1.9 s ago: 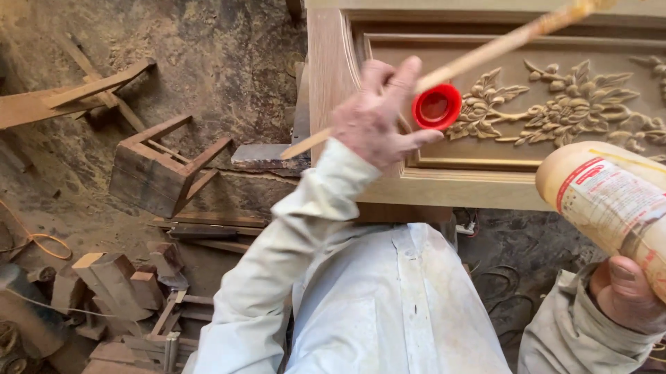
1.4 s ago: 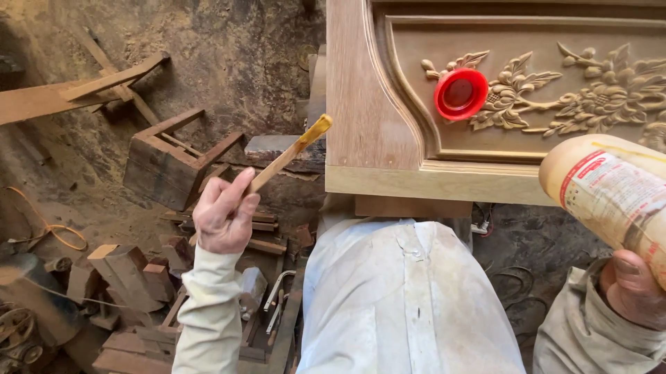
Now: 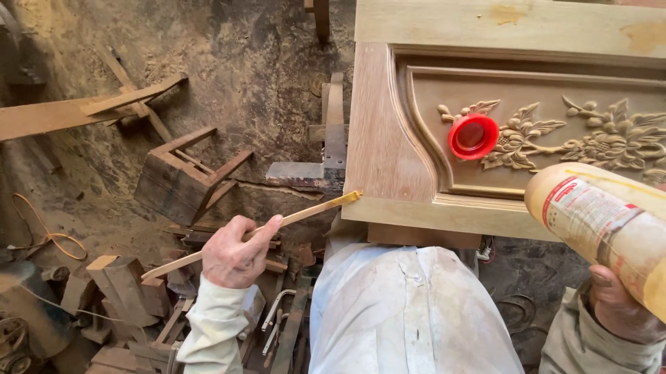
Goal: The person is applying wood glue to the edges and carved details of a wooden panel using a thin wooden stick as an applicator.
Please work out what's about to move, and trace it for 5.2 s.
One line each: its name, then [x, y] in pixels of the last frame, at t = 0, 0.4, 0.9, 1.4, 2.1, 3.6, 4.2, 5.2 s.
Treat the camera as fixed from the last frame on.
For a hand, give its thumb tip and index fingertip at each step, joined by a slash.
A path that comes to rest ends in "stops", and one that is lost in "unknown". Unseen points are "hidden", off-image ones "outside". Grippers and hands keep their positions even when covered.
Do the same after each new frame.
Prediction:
thin wooden glue stick: [255, 235] [261, 226] [245, 230] [253, 223] [318, 176] [318, 185] stops
yellowish plastic glue bottle: [609, 226] [610, 222] [627, 238] outside [665, 276] [660, 232] stops
red plastic cap: [473, 137] [473, 137] [473, 137] [473, 137] [473, 137] [473, 137] [479, 127] [504, 115]
left hand: [262, 228]/[278, 216] [265, 223]/[286, 212] [266, 223]/[279, 212] [268, 217]/[283, 207] [329, 173]/[349, 162] [333, 179]/[341, 174] [335, 176]/[340, 170] [316, 184]/[326, 170]
right hand: [594, 265]/[636, 226] [598, 266]/outside [608, 277]/outside [625, 297]/outside [628, 301]/outside [548, 259]/[597, 256] [463, 151]/[492, 102] [389, 193]/[433, 127]

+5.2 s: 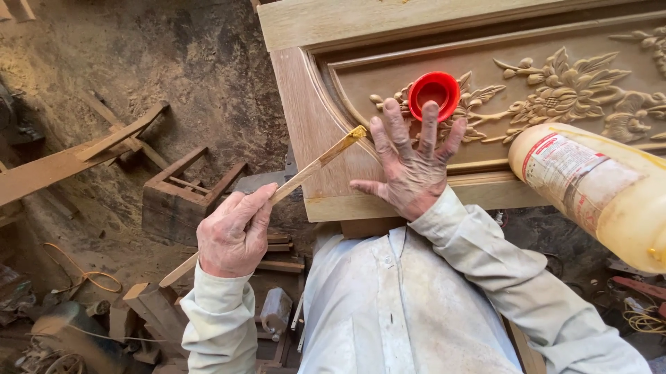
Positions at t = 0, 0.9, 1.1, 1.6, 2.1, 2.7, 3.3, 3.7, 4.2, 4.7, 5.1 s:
thin wooden glue stick: [266, 204] [268, 202] [268, 204] [275, 210] [276, 211] [272, 212] [279, 217] [259, 212] [261, 208] [262, 202] [264, 202]
left hand: [265, 200]/[271, 186] [265, 203]/[269, 188] [266, 203]/[270, 189] [270, 209]/[273, 194] [273, 211]/[276, 196] [271, 210]/[273, 196] [283, 215]/[284, 205] [253, 216]/[255, 205] [255, 215]/[256, 200] [254, 212]/[255, 196] [257, 211]/[257, 195]
right hand: [348, 192]/[375, 120] [349, 188]/[368, 106] [352, 189]/[370, 105] [357, 195]/[375, 107] [357, 199]/[365, 119] [354, 168]/[365, 114] [391, 170]/[350, 148] [402, 145]/[369, 121] [379, 130]/[344, 109] [323, 151]/[339, 93] [329, 170]/[346, 100]

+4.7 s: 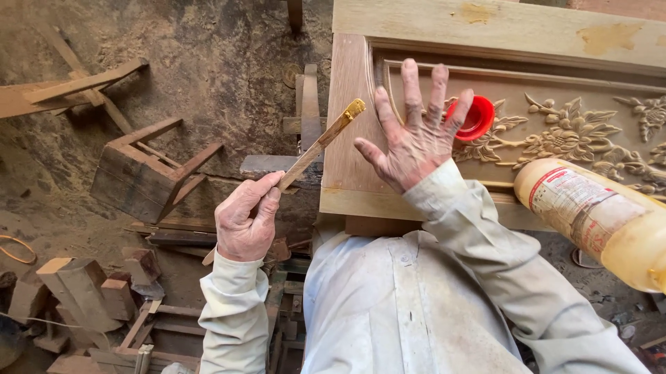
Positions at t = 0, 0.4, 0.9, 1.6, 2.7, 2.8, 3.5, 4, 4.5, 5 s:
thin wooden glue stick: [284, 182] [286, 183] [291, 182] [294, 171] [285, 163] [285, 161] [286, 162] [282, 165] [289, 164] [294, 164]
left hand: [274, 191]/[278, 175] [278, 190]/[282, 174] [281, 190]/[286, 173] [289, 175]/[293, 160] [278, 170]/[279, 155] [277, 170]/[278, 154] [278, 170]/[280, 155] [273, 174]/[276, 158] [281, 174]/[283, 157] [285, 174]/[288, 159]
right hand: [351, 143]/[377, 92] [351, 164]/[381, 100] [361, 169]/[379, 110] [364, 169]/[395, 99] [354, 160]/[377, 94] [358, 160]/[382, 98] [362, 138]/[386, 93] [352, 160]/[380, 86] [338, 159]/[375, 87] [363, 183]/[387, 122]

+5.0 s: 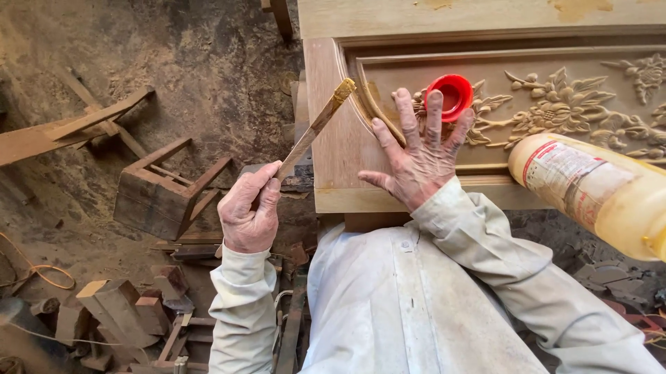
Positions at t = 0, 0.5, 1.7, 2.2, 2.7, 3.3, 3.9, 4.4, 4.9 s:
thin wooden glue stick: [283, 169] [288, 165] [307, 163] [301, 165] [295, 160] [305, 160] [307, 161] [304, 184] [315, 190]
left hand: [275, 180]/[277, 165] [279, 176]/[280, 160] [295, 174]/[298, 158] [290, 176]/[293, 161] [283, 174]/[285, 158] [292, 172]/[294, 155] [293, 174]/[296, 158] [300, 187]/[305, 173] [307, 197]/[309, 181]
right hand: [357, 180]/[373, 118] [351, 182]/[369, 121] [368, 197]/[392, 134] [360, 187]/[387, 118] [351, 164]/[367, 87] [352, 157]/[371, 92] [384, 206]/[408, 140] [382, 178]/[397, 131] [410, 173]/[407, 146]

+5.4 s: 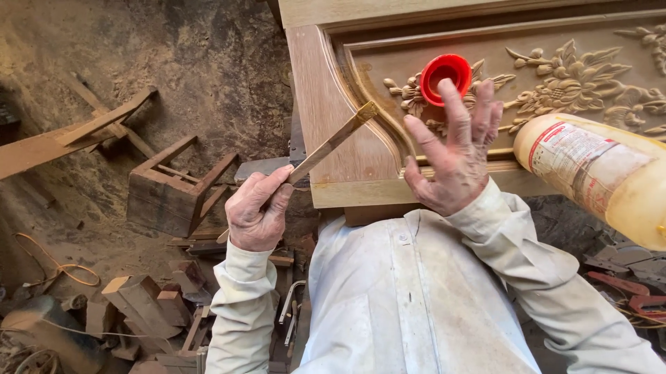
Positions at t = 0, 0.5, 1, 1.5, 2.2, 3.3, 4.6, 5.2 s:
thin wooden glue stick: [298, 173] [295, 175] [298, 174] [297, 176] [354, 167] [380, 142] [579, 106] [635, 148]
yellowish plastic glue bottle: [599, 179] [599, 179] [599, 179] [599, 179] [599, 179] outside outside outside
left hand: [289, 187]/[286, 168] [287, 188]/[284, 170] [290, 188]/[287, 170] [289, 191]/[285, 172] [331, 190]/[334, 171] [380, 149]/[398, 181] [597, 150]/[560, 119] [652, 191]/[613, 163]
right hand: [412, 159]/[401, 121] [381, 162]/[392, 119] [381, 166]/[379, 118] [372, 161]/[374, 116] [538, 230]/[659, 239] outside outside outside

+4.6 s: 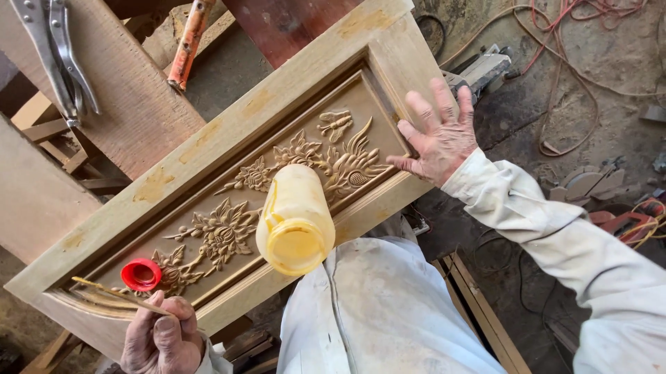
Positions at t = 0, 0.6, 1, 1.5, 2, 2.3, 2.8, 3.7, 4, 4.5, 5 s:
thin wooden glue stick: [137, 301] [199, 297] [199, 309] [154, 312] [155, 297] [154, 294] [153, 294] [156, 273] [154, 282] [157, 283] [173, 299]
left hand: [168, 318]/[157, 298] [233, 313]/[217, 298] [243, 316]/[225, 299] [217, 310]/[194, 291] [211, 300]/[190, 279] [213, 300]/[193, 278] [216, 299]/[195, 277] [216, 280]/[196, 259] [212, 285]/[189, 262] [208, 289]/[188, 265] [211, 302]/[191, 281]
right hand: [387, 170]/[403, 118] [381, 189]/[386, 109] [388, 177]/[389, 123] [382, 163]/[392, 123] [380, 155]/[390, 115] [379, 159]/[393, 117] [396, 179]/[391, 117] [381, 177]/[392, 120] [372, 156]/[391, 121] [374, 149]/[394, 117] [410, 178]/[415, 134]

